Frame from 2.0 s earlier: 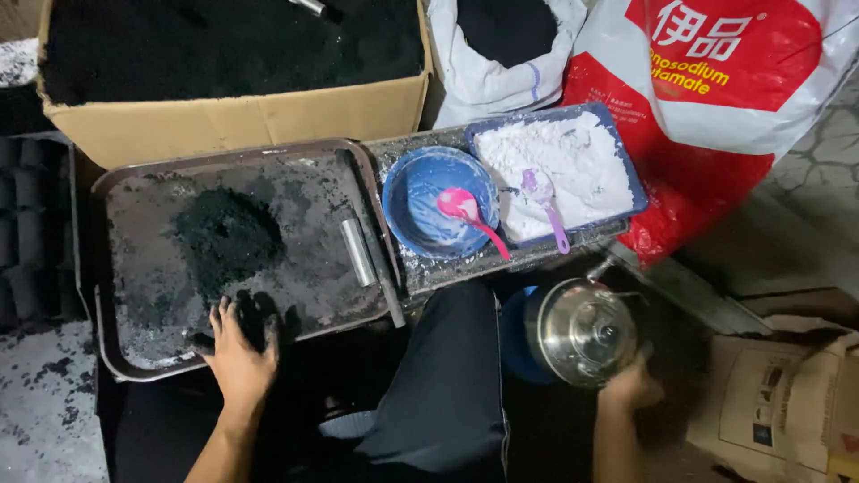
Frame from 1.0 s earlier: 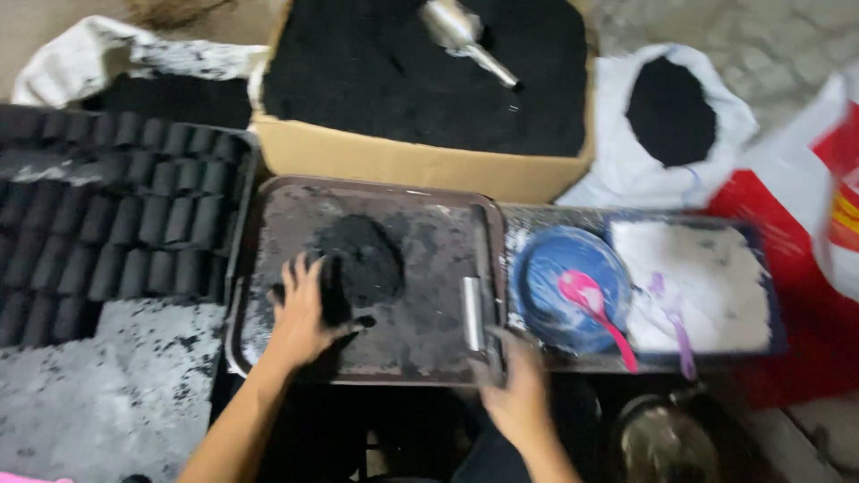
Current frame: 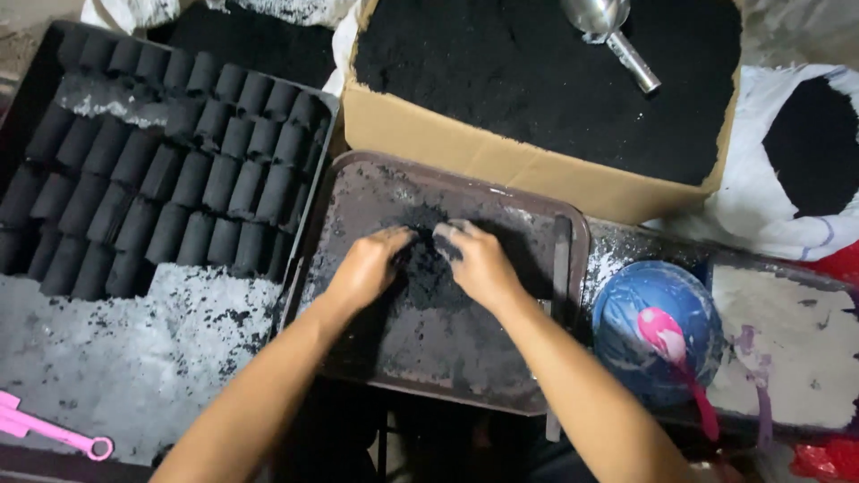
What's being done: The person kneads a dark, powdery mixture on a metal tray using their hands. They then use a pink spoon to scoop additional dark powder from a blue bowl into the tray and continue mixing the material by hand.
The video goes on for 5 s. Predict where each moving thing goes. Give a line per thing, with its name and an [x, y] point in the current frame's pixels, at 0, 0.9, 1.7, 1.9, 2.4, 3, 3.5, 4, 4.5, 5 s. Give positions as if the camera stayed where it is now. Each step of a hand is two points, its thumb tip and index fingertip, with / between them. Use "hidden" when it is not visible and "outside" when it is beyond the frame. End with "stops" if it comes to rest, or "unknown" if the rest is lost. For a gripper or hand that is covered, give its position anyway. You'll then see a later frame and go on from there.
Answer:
left hand: [392, 260]/[412, 240] [407, 280]/[410, 233] [407, 288]/[419, 244] [403, 280]/[421, 242] [403, 305]/[413, 233] [409, 280]/[419, 228] [404, 257]/[416, 249] [383, 288]/[406, 254] [413, 300]/[396, 246] [406, 263]/[393, 227]
right hand: [456, 260]/[437, 232] [427, 266]/[416, 251] [439, 284]/[434, 245] [444, 279]/[436, 243] [432, 247]/[416, 215] [440, 274]/[422, 238] [462, 270]/[447, 236] [462, 280]/[442, 248] [453, 303]/[455, 258] [461, 253]/[485, 221]

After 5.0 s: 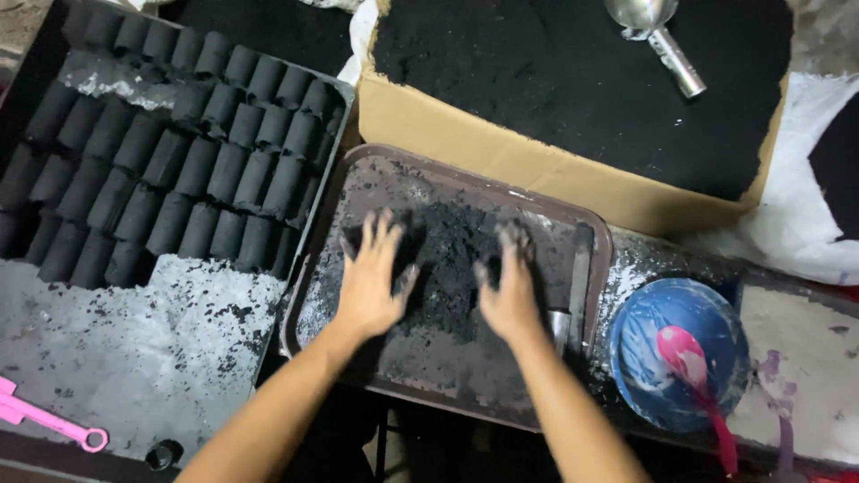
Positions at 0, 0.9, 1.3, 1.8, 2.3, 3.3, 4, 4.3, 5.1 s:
dark charcoal powder mixture: [444, 260] [441, 279] [440, 285] [441, 271] [449, 253] [436, 272] [425, 275] [432, 269] [454, 255]
left hand: [416, 270]/[404, 230] [420, 289]/[439, 244] [432, 350]/[437, 268] [417, 297]/[441, 241] [434, 249]/[442, 222] [421, 275]/[434, 257] [449, 366]/[380, 285] [442, 349]/[392, 270] [441, 257]/[449, 235]
right hand: [475, 262]/[503, 229] [469, 279]/[450, 239] [469, 335]/[448, 268] [470, 287]/[447, 240] [448, 266]/[454, 225] [458, 276]/[448, 264] [449, 316]/[421, 256] [440, 252]/[439, 203] [456, 271]/[476, 244]

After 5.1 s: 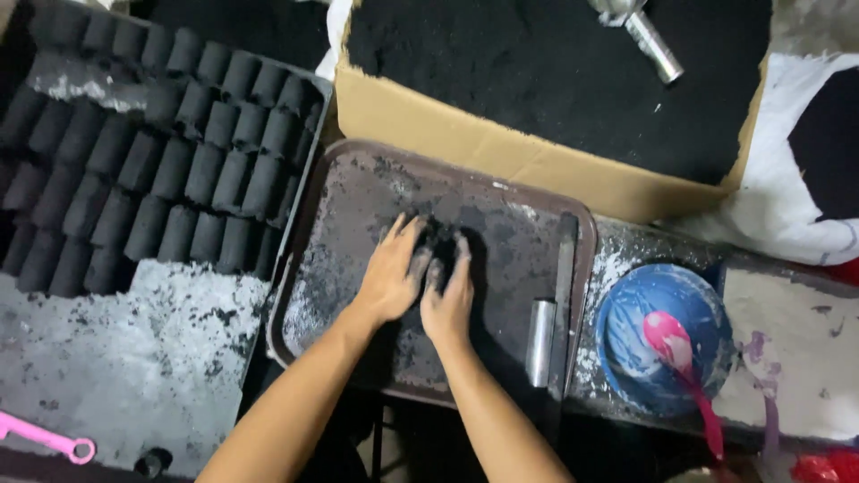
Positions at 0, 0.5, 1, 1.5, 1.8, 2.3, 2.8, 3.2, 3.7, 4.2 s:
dark charcoal powder mixture: [438, 248] [425, 260] [424, 279] [429, 271] [427, 267] [428, 259] [425, 283] [426, 274] [417, 269] [430, 270]
left hand: [423, 250]/[432, 228] [406, 268]/[425, 242] [409, 324]/[422, 251] [397, 284]/[423, 251] [429, 332]/[399, 251] [413, 256]/[397, 215] [403, 364]/[398, 263] [418, 324]/[417, 236] [397, 281]/[418, 234] [393, 283]/[417, 251]
right hand: [440, 264]/[460, 236] [440, 281]/[435, 243] [443, 306]/[431, 250] [449, 279]/[435, 235] [446, 290]/[448, 240] [442, 244]/[445, 211] [446, 348]/[446, 277] [438, 313]/[440, 251] [440, 281]/[423, 239] [462, 276]/[452, 231]

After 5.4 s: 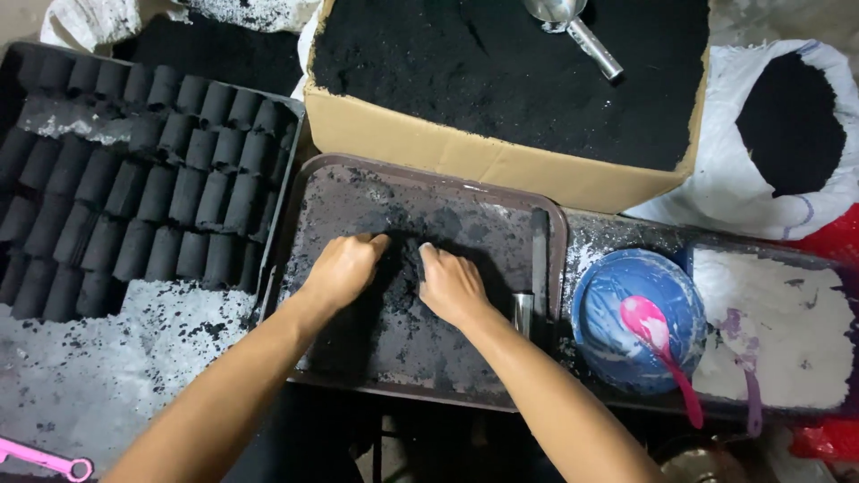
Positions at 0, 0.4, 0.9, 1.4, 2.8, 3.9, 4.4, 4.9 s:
dark charcoal powder mixture: [400, 268] [401, 263] [408, 249] [410, 244] [396, 264] [400, 256] stops
left hand: [370, 255]/[381, 243] [381, 279]/[403, 231] [404, 257]/[399, 227] [407, 265]/[393, 222] [369, 302]/[387, 244] [384, 275]/[396, 230] [359, 270]/[382, 240] [370, 290]/[383, 234]
right hand: [429, 279]/[424, 251] [427, 284]/[412, 239] [413, 272]/[419, 236] [423, 263]/[433, 234] [415, 289]/[399, 234] [418, 270]/[403, 223] [425, 264]/[417, 245] [430, 284]/[421, 241]

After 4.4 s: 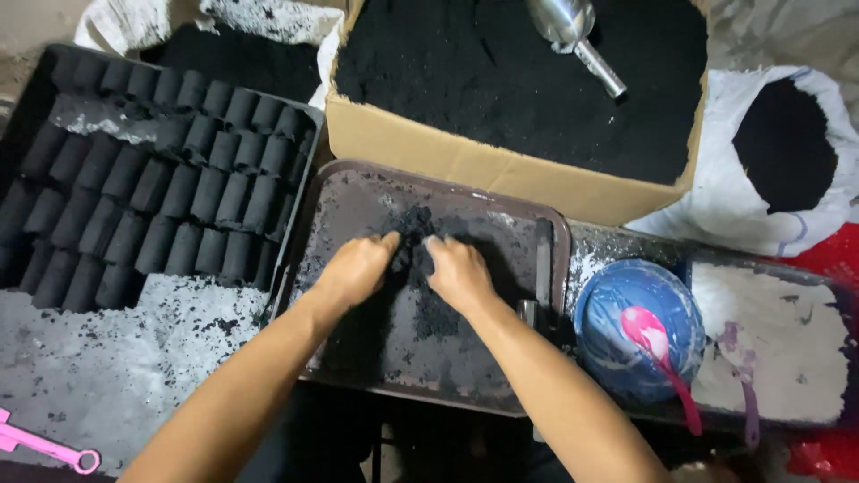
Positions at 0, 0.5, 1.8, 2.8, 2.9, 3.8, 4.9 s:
short shiny metal tube: [526, 315] [526, 315] [526, 315] [526, 315] [504, 323] [518, 311] [518, 311]
left hand: [371, 270]/[395, 242] [383, 288]/[397, 236] [393, 342]/[370, 263] [360, 374]/[373, 291] [350, 370]/[372, 284] [351, 285]/[333, 226] [419, 291]/[356, 274]
right hand: [436, 266]/[428, 248] [441, 284]/[433, 244] [433, 323]/[432, 267] [464, 383]/[430, 345] [433, 386]/[404, 343] [394, 322]/[399, 284] [453, 320]/[478, 292]

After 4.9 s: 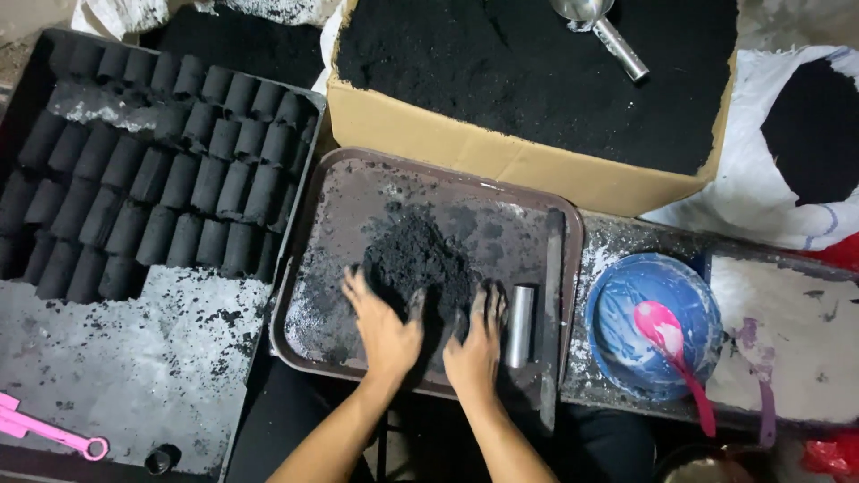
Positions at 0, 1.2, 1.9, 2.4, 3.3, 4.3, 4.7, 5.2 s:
dark charcoal powder mixture: [416, 266] [417, 260] [424, 270] [412, 257] [417, 259] [414, 257] [423, 253] [423, 240]
left hand: [422, 288]/[358, 268] [381, 193]/[407, 185] [377, 193]/[406, 184] [394, 252]/[397, 249] [394, 253]/[404, 246] [393, 271]/[417, 219] [390, 258]/[420, 220] [411, 243]/[415, 224]
right hand: [458, 316]/[484, 288] [431, 244]/[424, 216] [428, 255]/[420, 241] [437, 275]/[434, 257] [432, 265]/[448, 264] [436, 277]/[422, 244] [438, 263]/[434, 224] [413, 252]/[429, 227]

